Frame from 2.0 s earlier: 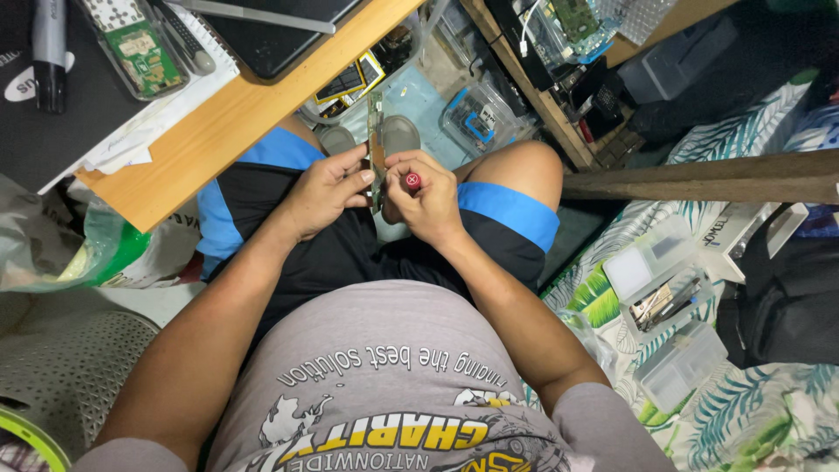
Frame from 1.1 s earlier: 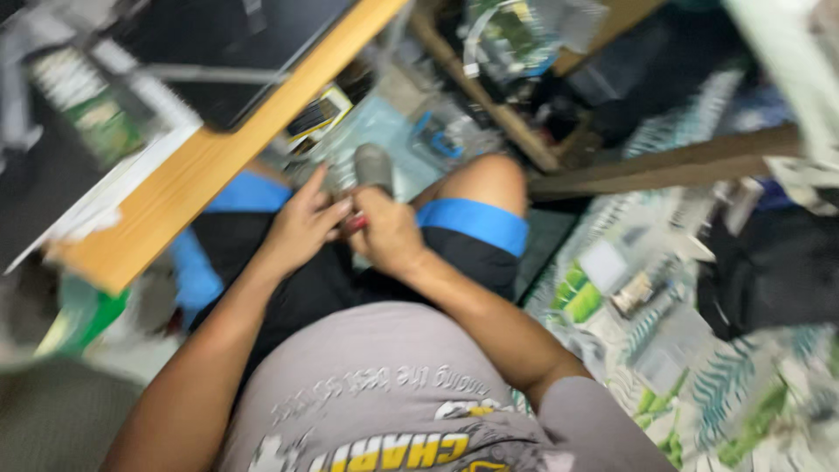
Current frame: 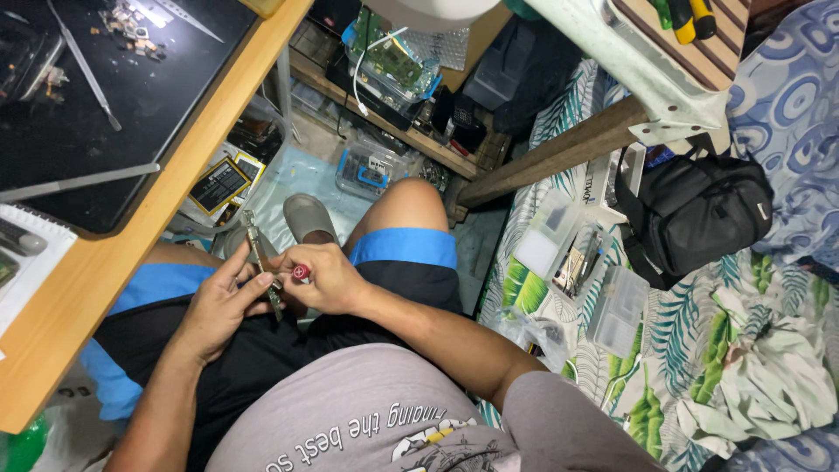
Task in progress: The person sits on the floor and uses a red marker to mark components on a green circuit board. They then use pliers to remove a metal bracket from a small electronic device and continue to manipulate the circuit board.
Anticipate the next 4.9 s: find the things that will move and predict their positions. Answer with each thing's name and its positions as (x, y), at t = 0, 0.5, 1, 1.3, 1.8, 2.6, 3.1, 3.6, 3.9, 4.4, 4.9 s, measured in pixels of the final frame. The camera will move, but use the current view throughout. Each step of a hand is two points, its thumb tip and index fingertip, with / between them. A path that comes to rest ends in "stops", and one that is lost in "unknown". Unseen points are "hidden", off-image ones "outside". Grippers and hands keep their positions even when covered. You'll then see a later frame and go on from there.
long green circuit board: (264, 266) (260, 262) (260, 257) (265, 256) (267, 264) (256, 259) (264, 250) (271, 247) (259, 248) (249, 251) (260, 248)
red-capped precision screwdriver: (302, 273) (307, 264) (299, 266) (297, 265) (304, 262) (285, 274) (288, 268) (314, 237) (344, 204) (334, 209) (308, 227)
thin metal shield bracket: (267, 256) (264, 255) (260, 248) (266, 247) (262, 250) (256, 255) (261, 249) (280, 238) (306, 207) (290, 214) (273, 251)
left hand: (268, 276)/(258, 232) (265, 274)/(256, 232) (266, 265)/(252, 227) (268, 266)/(255, 232) (271, 270)/(264, 236) (255, 265)/(263, 236) (259, 263)/(265, 257) (263, 260)/(275, 254) (252, 260)/(268, 258) (248, 267)/(232, 228) (256, 262)/(270, 254)
right hand: (284, 276)/(292, 273) (282, 272)/(281, 263) (270, 277)/(273, 254) (278, 266)/(278, 261) (282, 263)/(281, 267) (262, 272)/(268, 265) (270, 265)/(275, 261) (288, 249)/(291, 249) (315, 211)/(321, 219) (308, 209)/(316, 217) (283, 239)/(283, 238)

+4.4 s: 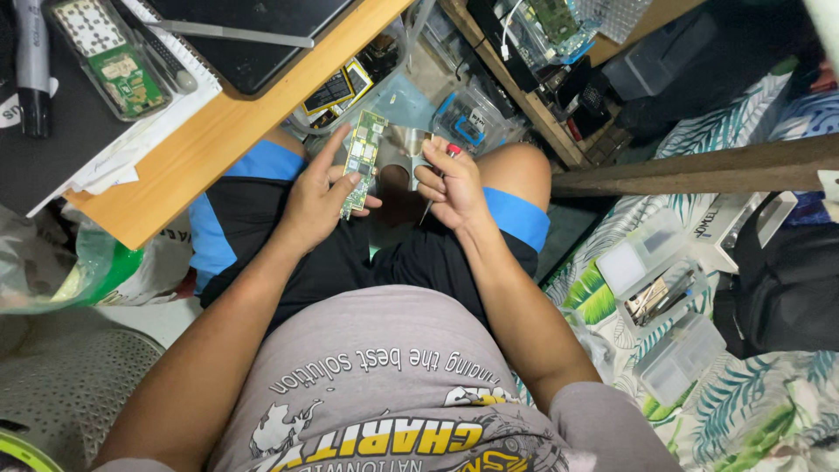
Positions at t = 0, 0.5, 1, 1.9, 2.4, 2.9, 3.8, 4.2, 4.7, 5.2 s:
long green circuit board: (361, 161) (371, 162) (374, 159) (410, 147) (402, 146) (396, 153) (380, 149) (386, 147) (391, 158) (386, 174)
red-capped precision screwdriver: (454, 151) (420, 159) (432, 155) (451, 139) (445, 141) (444, 148) (424, 160) (422, 162) (437, 149) (450, 146)
thin metal shield bracket: (410, 140) (380, 170) (381, 158) (68, 258) hidden hidden hidden hidden hidden hidden
left hand: (356, 176)/(353, 132) (364, 174)/(376, 172) (367, 174)/(375, 177) (71, 283)/(71, 268) (37, 238)/(14, 232) (99, 335)/(87, 316) (370, 178)/(384, 173) (374, 183)/(386, 175) (370, 186)/(382, 172) (367, 180)/(378, 170)
right hand: (429, 142)/(433, 153) (393, 162)/(392, 161) (408, 148)/(402, 154) (426, 131)/(438, 146) (420, 137)/(429, 147) (416, 143)/(424, 154) (392, 167)/(390, 159) (389, 173)/(390, 163) (412, 147)/(414, 154) (420, 142)/(422, 146)

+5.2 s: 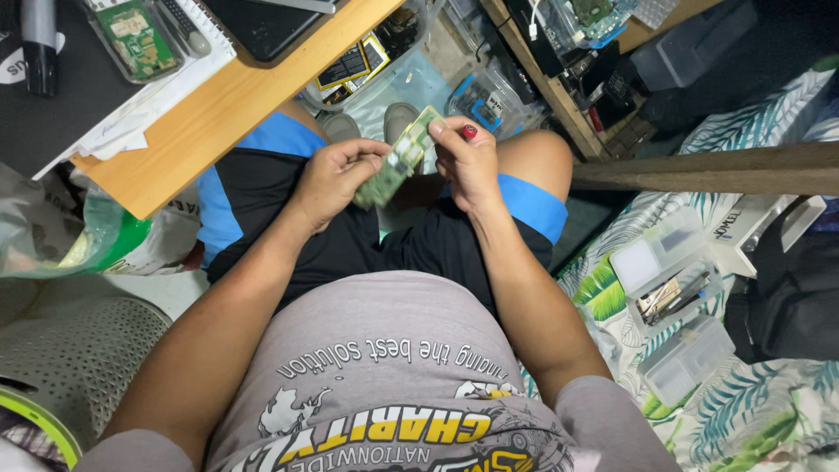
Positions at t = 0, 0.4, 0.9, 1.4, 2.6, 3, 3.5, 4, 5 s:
long green circuit board: (400, 157) (399, 160) (397, 151) (402, 145) (415, 153) (415, 153) (407, 156) (415, 158) (393, 139)
red-capped precision screwdriver: (467, 132) (464, 134) (468, 131) (473, 131) (464, 135) (462, 136) (469, 133) (459, 135) (430, 151)
left hand: (380, 163)/(392, 153) (385, 172)/(395, 162) (379, 165)/(388, 155) (382, 167)/(395, 156) (392, 182)/(404, 159) (393, 177)/(403, 158) (391, 180)/(402, 167) (394, 190)/(404, 162) (391, 166)/(400, 159)
right hand: (437, 126)/(438, 130) (431, 124)/(432, 133) (448, 123)/(436, 130) (449, 120)/(440, 123) (442, 133)/(435, 133) (442, 136)/(438, 138) (444, 133)/(439, 134) (443, 136)/(441, 139) (409, 154)/(405, 152)

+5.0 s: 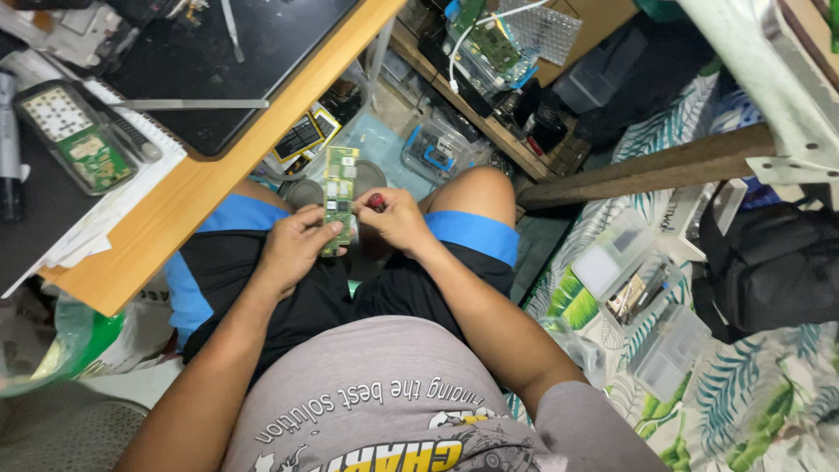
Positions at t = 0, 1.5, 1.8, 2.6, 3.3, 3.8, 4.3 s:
long green circuit board: (338, 199) (350, 211) (356, 204) (379, 185) (298, 224) (328, 216) (333, 232)
red-capped precision screwdriver: (376, 202) (401, 186) (408, 183) (413, 178) (358, 187) (458, 147) hidden
left hand: (340, 225)/(348, 216) (346, 233)/(352, 229) (340, 230)/(338, 220) outside (204, 358)/(213, 304) (291, 235)/(302, 222) (299, 238)/(309, 229)
right hand: (356, 209)/(353, 208) (367, 189)/(368, 195) (376, 187)/(383, 190) (398, 171)/(414, 179) (322, 199)/(324, 161) (456, 151)/(448, 138) outside

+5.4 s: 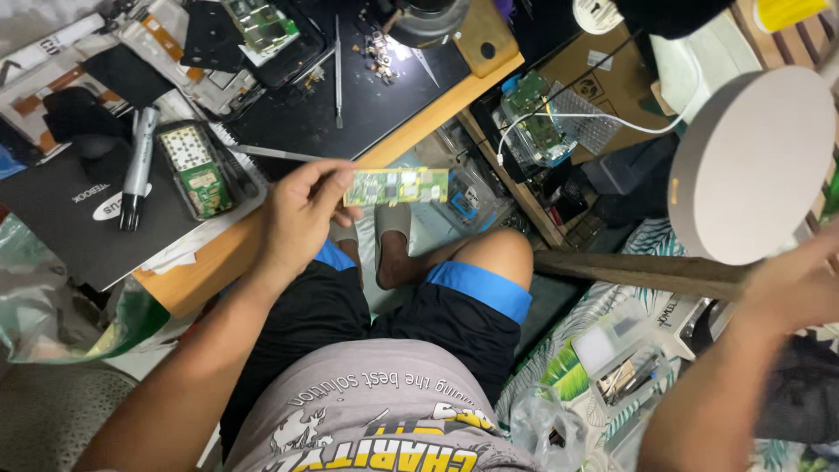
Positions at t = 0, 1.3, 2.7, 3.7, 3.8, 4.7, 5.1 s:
long green circuit board: (393, 186) (437, 97) (434, 83) (433, 84) (433, 83) (438, 94) (429, 163)
left hand: (347, 176)/(357, 170) (403, 141)/(403, 114) (413, 141)/(412, 102) (411, 142)/(411, 102) (411, 142)/(411, 102) (414, 132)/(413, 106) (405, 117)/(402, 114)

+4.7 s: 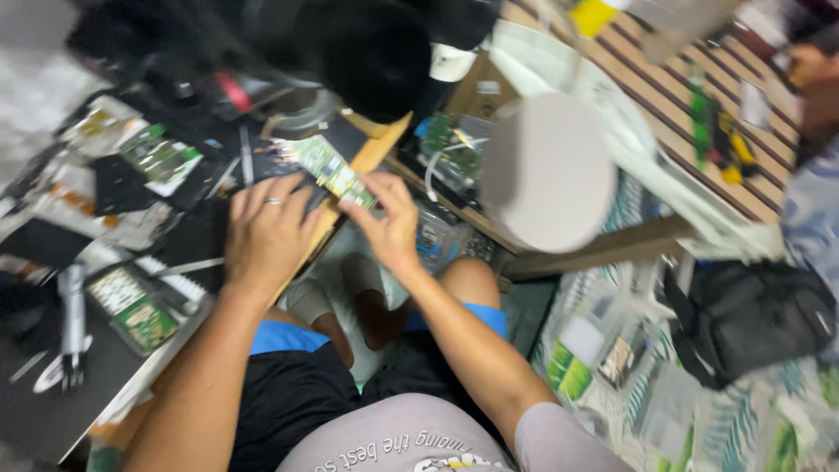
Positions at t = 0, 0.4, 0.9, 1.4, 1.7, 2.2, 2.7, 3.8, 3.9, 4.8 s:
long green circuit board: (330, 170) (346, 230) (308, 291) (296, 304) (331, 256) (314, 221) (311, 237) (320, 251) (320, 251) (339, 271)
left hand: (319, 212)/(308, 191) (305, 202)/(302, 199) (269, 280)/(276, 263) (255, 308)/(258, 292) (191, 370)/(210, 408) (195, 382)/(198, 405) (284, 288)/(265, 293) (297, 289)/(272, 264) (299, 290)/(273, 264) (275, 272)/(305, 299)
right hand: (345, 205)/(358, 177) (362, 264)/(375, 235) (336, 312)/(343, 274) (344, 295)/(337, 266) (376, 256)/(374, 232) (363, 232)/(364, 206) (362, 236)/(365, 211) (379, 220)/(365, 197) (378, 220)/(365, 197) (390, 213)/(382, 243)

